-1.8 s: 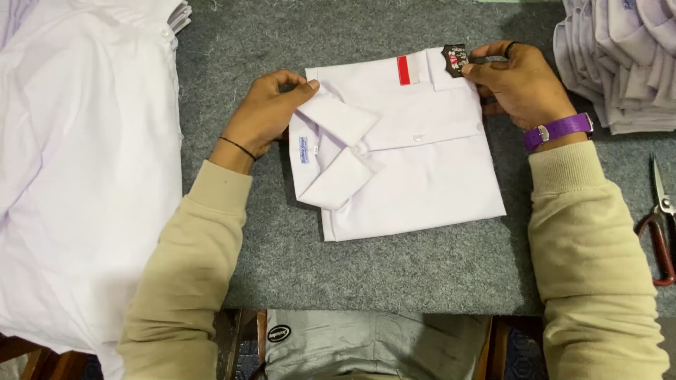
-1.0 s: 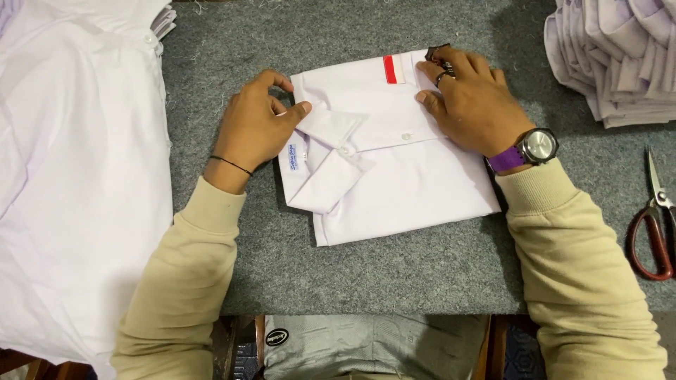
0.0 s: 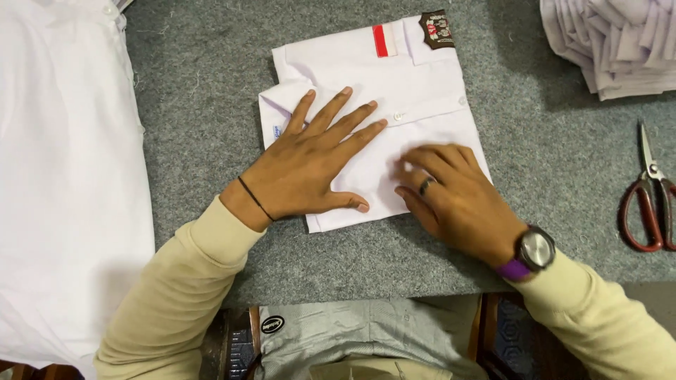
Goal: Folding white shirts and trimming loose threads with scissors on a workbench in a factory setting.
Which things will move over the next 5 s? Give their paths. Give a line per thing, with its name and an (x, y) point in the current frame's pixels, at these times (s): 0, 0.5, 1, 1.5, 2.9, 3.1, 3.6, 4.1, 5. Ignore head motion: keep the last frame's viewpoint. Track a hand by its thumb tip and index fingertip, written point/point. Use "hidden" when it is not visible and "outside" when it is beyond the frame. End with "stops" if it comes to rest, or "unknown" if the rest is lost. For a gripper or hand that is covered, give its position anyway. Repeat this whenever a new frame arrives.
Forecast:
left hand: (367, 212)/(383, 122) (366, 219)/(360, 214) (305, 250)/(301, 216) (321, 239)/(322, 222) (366, 257)/(371, 226) (464, 132)/(473, 89) (476, 87)/(463, 27) (416, 5)/outside (315, 45)/(306, 28)
right hand: (398, 190)/(395, 170) (480, 210)/(483, 178) (487, 198)/(482, 175) (498, 191)/(489, 182) (466, 240)/(481, 180) (465, 240)/(483, 179) (466, 238)/(485, 180) (493, 194)/(486, 140) (433, 36)/(434, 2)

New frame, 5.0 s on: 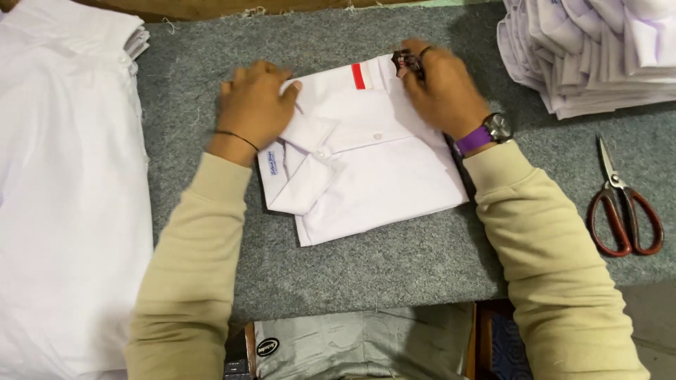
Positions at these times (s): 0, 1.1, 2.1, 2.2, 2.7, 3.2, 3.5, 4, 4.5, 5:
folded white shirt with flag patch and badge: (364, 148) (403, 30) (366, 161) stops
left hand: (299, 83)/(292, 69) (217, 37)/(216, 15) (361, 208)/(368, 164) (368, 220)/(373, 167) (367, 224)/(351, 147) (353, 209)/(327, 136) (308, 164)/(298, 122) (307, 161)/(302, 124) (314, 168)/(310, 129) (320, 179)/(297, 123)
right hand: (401, 72)/(401, 44) (487, 24)/(502, 9) (401, 248)/(386, 222) (417, 251)/(402, 225) (419, 228)/(411, 204) (382, 159)/(376, 164) (413, 109)/(411, 117) (367, 194)/(361, 186) (486, 44)/(479, 72) (335, 144)/(336, 140)

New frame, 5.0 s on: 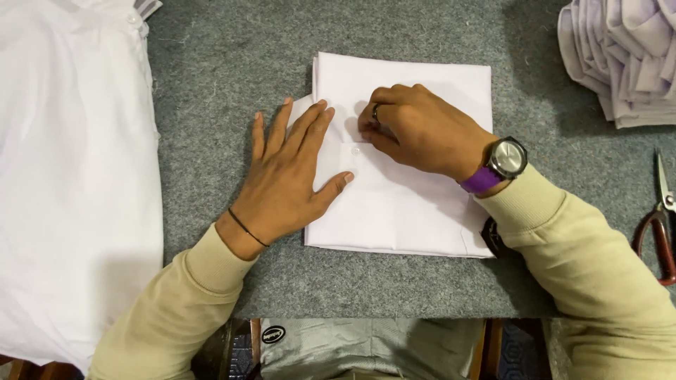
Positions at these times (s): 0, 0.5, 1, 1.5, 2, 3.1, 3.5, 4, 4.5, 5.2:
left hand: (349, 175)/(328, 109) (324, 172)/(290, 122) (326, 193)/(293, 113) (324, 198)/(304, 113) (326, 226)/(316, 142) (391, 120)/(359, 69) (410, 165)/(387, 98) (405, 160)/(381, 95) (390, 111)/(356, 64) (345, 82)/(340, 55)
right hand: (367, 136)/(369, 131) (346, 88)/(330, 64) (315, 84)/(315, 86) (321, 81)/(316, 82) (312, 80)/(307, 71) (398, 202)/(417, 138) (419, 142)/(434, 86) (412, 158)/(433, 102) (399, 199)/(423, 141) (322, 277)/(309, 219)

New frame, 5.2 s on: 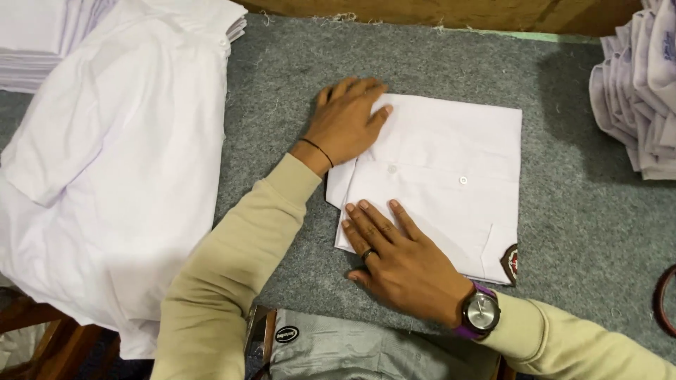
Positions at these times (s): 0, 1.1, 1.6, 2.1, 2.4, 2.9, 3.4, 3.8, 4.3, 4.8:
folded white shirt with flag patch and badge: (431, 185) (411, 150) (480, 151) (429, 185) (428, 185) (429, 182) (432, 176) (426, 169) stops
left hand: (388, 108)/(386, 87) (343, 41)/(373, 42) (348, 36)/(337, 46) (358, 113)/(359, 104) (353, 104)/(355, 105) (351, 102)/(350, 113) (362, 125)/(368, 86) (345, 94)/(354, 82) (351, 101)/(358, 85) (353, 108)/(359, 85)
right hand: (347, 275)/(342, 220) (392, 244)/(381, 241) outside (513, 118)/(515, 114) (516, 116)/(515, 118) (518, 115)/(518, 120) (506, 138)/(520, 114) (518, 109)/(518, 141) (512, 110)/(500, 132) (522, 115)/(509, 135)

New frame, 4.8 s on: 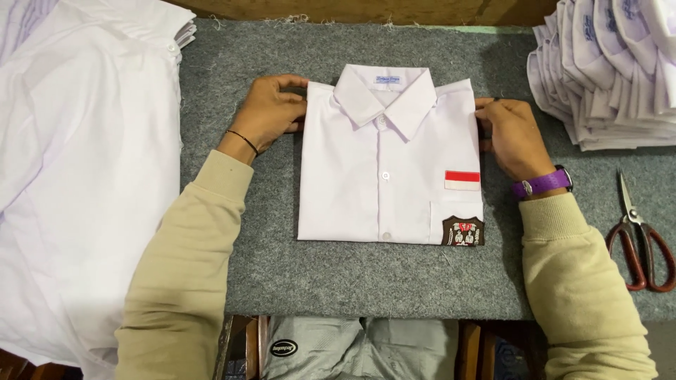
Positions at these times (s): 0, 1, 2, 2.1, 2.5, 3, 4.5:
folded white shirt with flag patch and badge: (390, 159) (395, 159) (389, 162) (387, 160) (388, 156) (401, 173) (444, 208)
left hand: (312, 107)/(316, 85) (368, 129)/(372, 78) (328, 96)/(317, 90) (323, 96)/(312, 88) (295, 117)/(294, 97) (313, 122)/(308, 117) (365, 176)/(357, 176)
right hand: (470, 103)/(461, 122) (454, 116)/(466, 80) (459, 138)/(477, 139) (455, 163)/(468, 192) (467, 204)/(479, 218) (501, 216)/(523, 213) (446, 207)/(475, 162)

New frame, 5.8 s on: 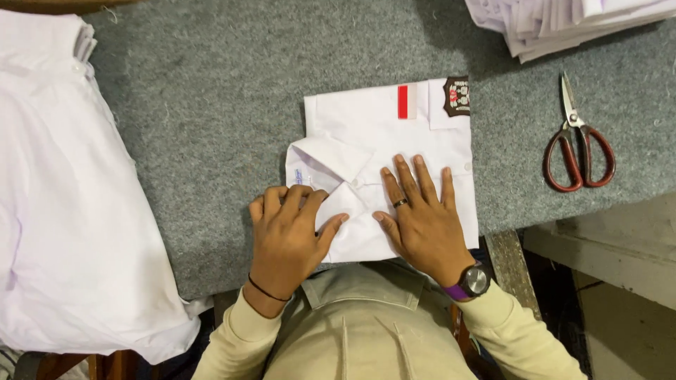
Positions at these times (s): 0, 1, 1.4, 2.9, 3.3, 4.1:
folded white shirt with flag patch and badge: (388, 172) (384, 169) (384, 169) (388, 173) (392, 172) (640, 152)
left hand: (341, 216)/(325, 200) (312, 234)/(320, 187) (313, 230)/(318, 184) (321, 107)/(315, 96) (327, 105)/(324, 99) (540, 95)/(562, 83)
right hand: (375, 215)/(383, 170) (337, 260)/(330, 234) (329, 268)/(321, 241) (467, 161)/(486, 129) (466, 160)/(482, 130) outside

